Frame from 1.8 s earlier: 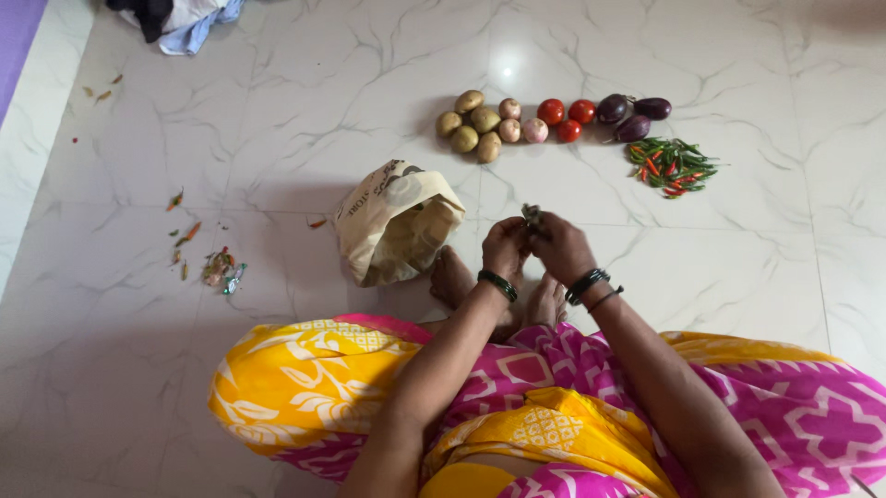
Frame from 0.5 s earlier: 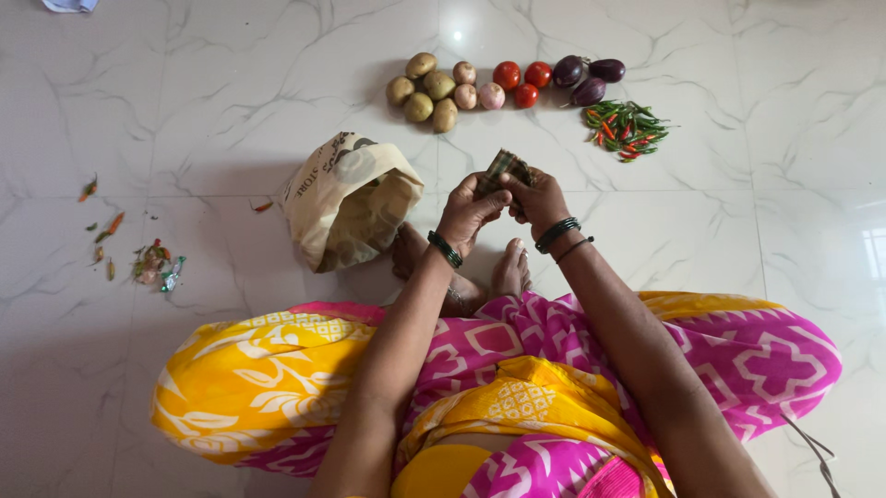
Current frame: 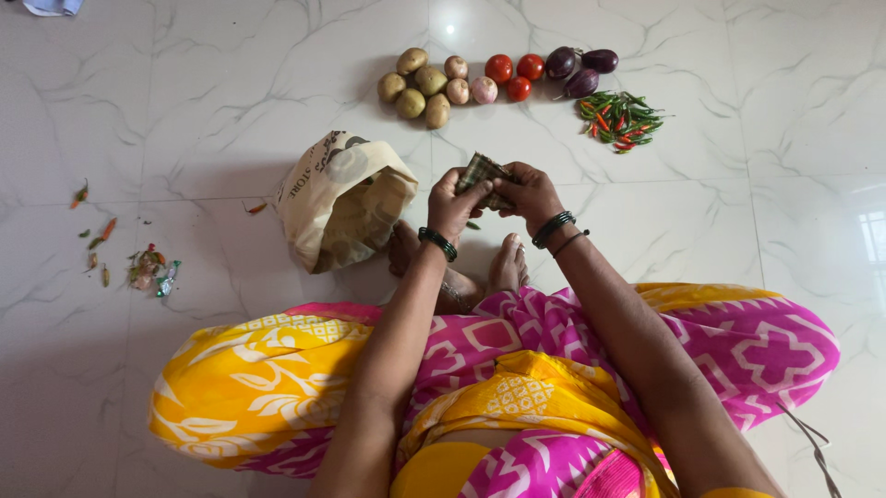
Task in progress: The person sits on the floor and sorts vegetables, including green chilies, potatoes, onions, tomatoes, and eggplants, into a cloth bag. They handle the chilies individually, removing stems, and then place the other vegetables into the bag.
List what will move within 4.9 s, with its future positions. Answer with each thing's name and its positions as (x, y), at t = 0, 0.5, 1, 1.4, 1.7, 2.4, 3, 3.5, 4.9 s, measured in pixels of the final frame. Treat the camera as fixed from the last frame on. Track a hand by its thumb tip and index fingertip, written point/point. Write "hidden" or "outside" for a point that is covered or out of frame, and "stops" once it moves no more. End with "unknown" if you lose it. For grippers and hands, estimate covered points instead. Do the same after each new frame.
small checked pouch: (483, 178) (482, 189) (475, 188) (491, 178) (481, 181) (629, 101) (514, 150) (484, 163) (585, 146)
small green chili: (472, 225) (472, 225) (472, 225) (472, 225) (472, 225) (472, 225) (487, 185) (474, 176) hidden
left hand: (486, 180)/(481, 183) (479, 185)/(474, 185) (474, 188)/(474, 179) (481, 183)/(481, 181) (482, 192)/(481, 172) (459, 217)/(466, 193) (474, 194)/(477, 197) (462, 183)/(463, 180) (358, 181)/(353, 169)
right hand: (495, 180)/(493, 177) (487, 193)/(487, 184) (494, 190)/(481, 181) (496, 185)/(491, 178) (506, 172)/(493, 171) (658, 105)/(648, 83) (527, 153)/(515, 143) (488, 174)/(491, 167) (605, 130)/(600, 118)

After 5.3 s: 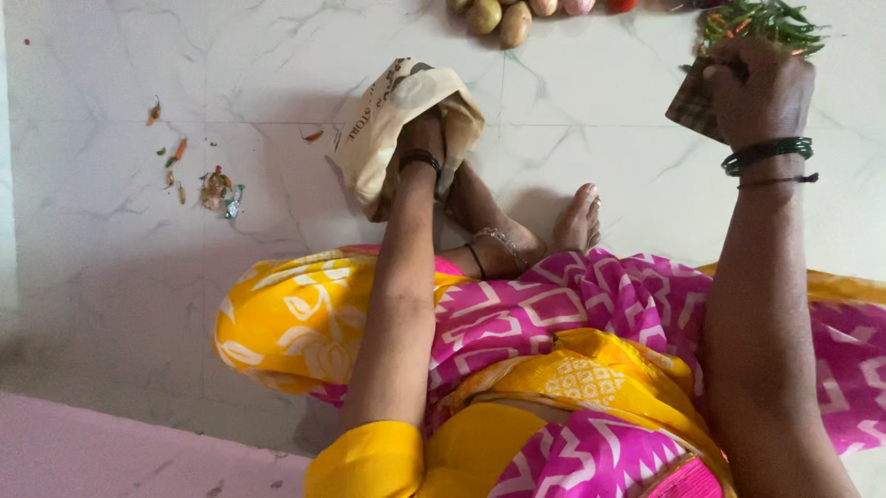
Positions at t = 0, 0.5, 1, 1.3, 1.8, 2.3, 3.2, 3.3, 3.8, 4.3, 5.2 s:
cream printed cloth bag: (406, 131) (402, 139) (400, 143) (395, 142) (402, 151) (399, 153) (410, 156) stops
small checked pouch: (695, 102) (693, 103) (688, 108) (686, 106) (690, 111) (689, 109) (632, 125) (605, 121) (572, 131) (558, 145) (573, 132)
small handful of green chilies: hidden hidden hidden hidden hidden hidden (557, 173) (611, 165) (574, 132) (545, 139) (520, 129)
left hand: (431, 114)/(426, 103) (416, 118)/(410, 111) (414, 119)/(409, 118) (416, 120)/(407, 118) (392, 108)/(396, 109) (422, 120)/(412, 121) (501, 146)/(512, 151) (528, 137)/(542, 134) (539, 131)/(550, 128) (540, 127)/(556, 128) (514, 114)/(519, 119)
right hand: (726, 81)/(722, 63) (715, 84)/(713, 59) (704, 85)/(705, 65) (702, 86)/(700, 63) (705, 94)/(706, 73) (696, 89)/(702, 68) (643, 109)/(652, 91) (617, 106)/(622, 91) (573, 132)/(572, 119) (561, 144)/(556, 134) (572, 133)/(564, 127)

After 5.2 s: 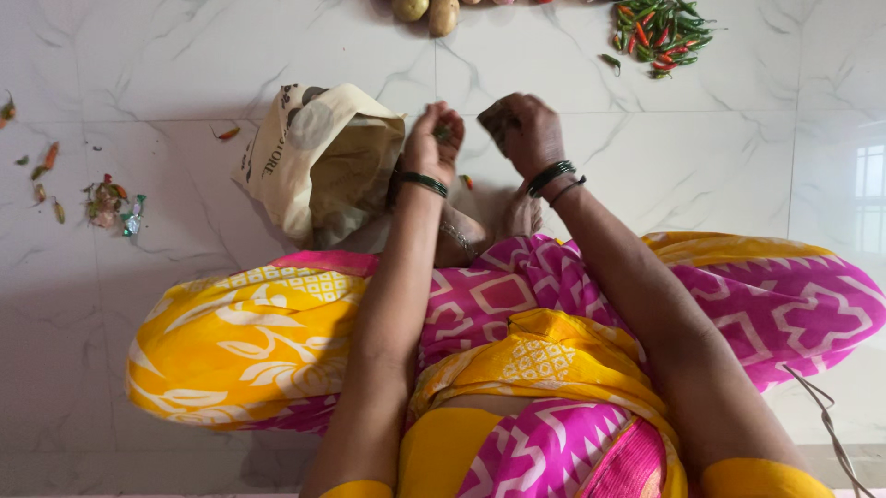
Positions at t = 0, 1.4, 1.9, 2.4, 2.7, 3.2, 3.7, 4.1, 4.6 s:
cream printed cloth bag: (324, 165) (324, 165) (324, 165) (309, 163) (118, 62) (220, 88) (234, 121) (304, 65) (410, 40)
small checked pouch: (496, 123) (478, 135) (592, 88) (593, 70) (485, 109) (403, 96) (286, 78) (380, 37) (510, 35)
small handful of green chilies: (443, 131) hidden hidden hidden (570, 143) (570, 143) (570, 143) (570, 143) hidden
left hand: (434, 103)/(440, 108) (448, 95)/(478, 107) (499, 86)/(498, 79) (293, 161)/(243, 104) (50, 62)/(15, 37) (260, 89)/(238, 69) (234, 95)/(237, 77) (336, 123)/(323, 113) (388, 126)/(391, 114)
right hand: (495, 124)/(486, 118) (478, 132)/(467, 104) (582, 69)/(592, 54) (593, 37)/(590, 29) (459, 108)/(452, 105) (271, 74)/(254, 36) (304, 77)/(263, 46) (371, 59)/(358, 6) outside

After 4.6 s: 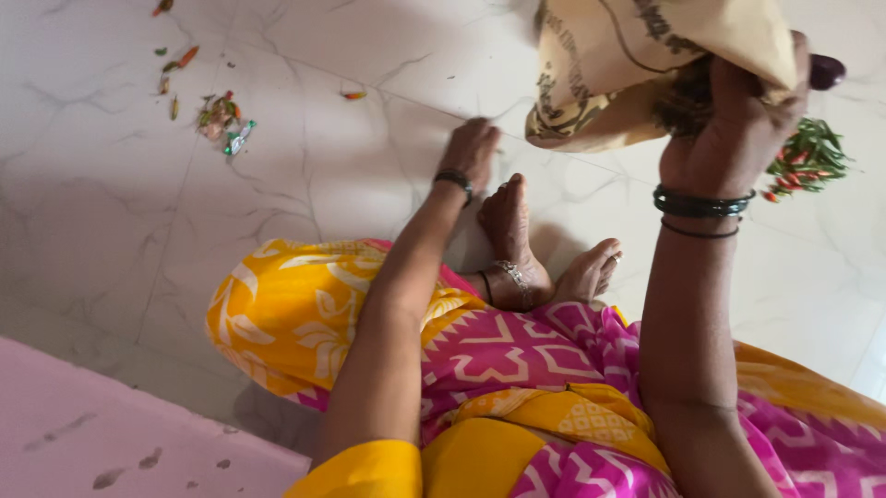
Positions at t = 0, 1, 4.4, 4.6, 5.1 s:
cream printed cloth bag: (651, 66) (726, 89) (837, 147) (729, 189) (130, 72)
left hand: (491, 141)/(498, 132) (591, 69)/(601, 66) (147, 114)/(139, 101) (172, 150)/(171, 139) (256, 253)/(261, 241)
right hand: (729, 39)/(747, 45) (863, 133)/(826, 126) outside (794, 132)/(803, 133) (206, 29)/(210, 19)

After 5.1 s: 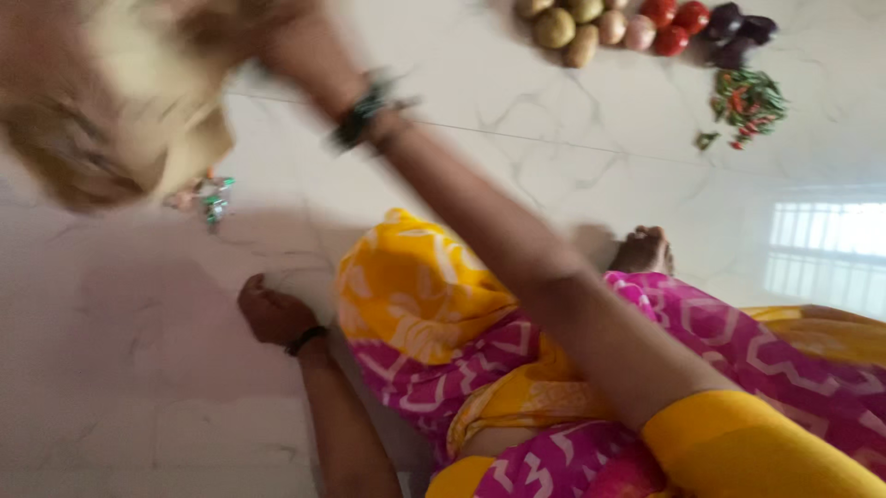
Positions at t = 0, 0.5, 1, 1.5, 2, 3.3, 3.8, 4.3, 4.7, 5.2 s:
cream printed cloth bag: (118, 104) (380, 73) (406, 92) (535, 203) (529, 167) (497, 137) (452, 91) (429, 86) (446, 74) (413, 88)
small checked pouch: hidden hidden hidden (619, 100) hidden hidden hidden hidden (540, 78) (579, 165)
left hand: (258, 290)/(258, 276) (272, 295)/(271, 282) (259, 251)/(251, 247) (511, 250)/(509, 180) (561, 207)/(554, 202) (484, 120)/(479, 105) (451, 113)/(443, 100) (420, 96)/(432, 71) (478, 79)/(490, 83) (549, 128)/(560, 132)
right hand: (191, 43)/(188, 31) (378, 141)/(374, 127) (491, 123)/(494, 118) (588, 113)/(584, 89) (648, 54)/(646, 53) (462, 200)/(464, 198) (486, 115)/(483, 99) (477, 106)/(469, 89) (530, 74)/(512, 57) (562, 160)/(562, 152)

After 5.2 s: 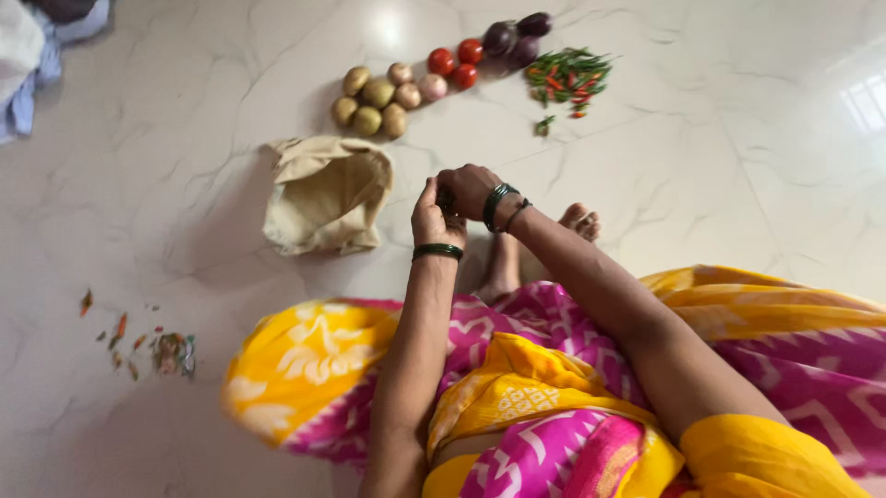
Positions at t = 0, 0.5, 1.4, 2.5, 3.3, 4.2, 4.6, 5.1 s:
small checked pouch: (448, 198) (629, 83) (516, 236) stops
pile of green and red chilies: (568, 77) (568, 77) (563, 58) (511, 139) (511, 139) (474, 145) (471, 144) (481, 144)
left hand: (425, 174)/(440, 171) (466, 172)/(475, 171) (478, 177)/(471, 168) (529, 224)/(513, 217) (522, 211)/(508, 193) (491, 196)/(466, 178) (485, 191)/(435, 154) (484, 190)/(436, 146)
right hand: (444, 195)/(444, 188) (622, 77)/(623, 62) (553, 62)/(554, 48) (589, 35)/(596, 22) (619, 72)/(615, 69) (468, 137)/(472, 109) (474, 115)/(460, 106) (488, 139)/(479, 116)

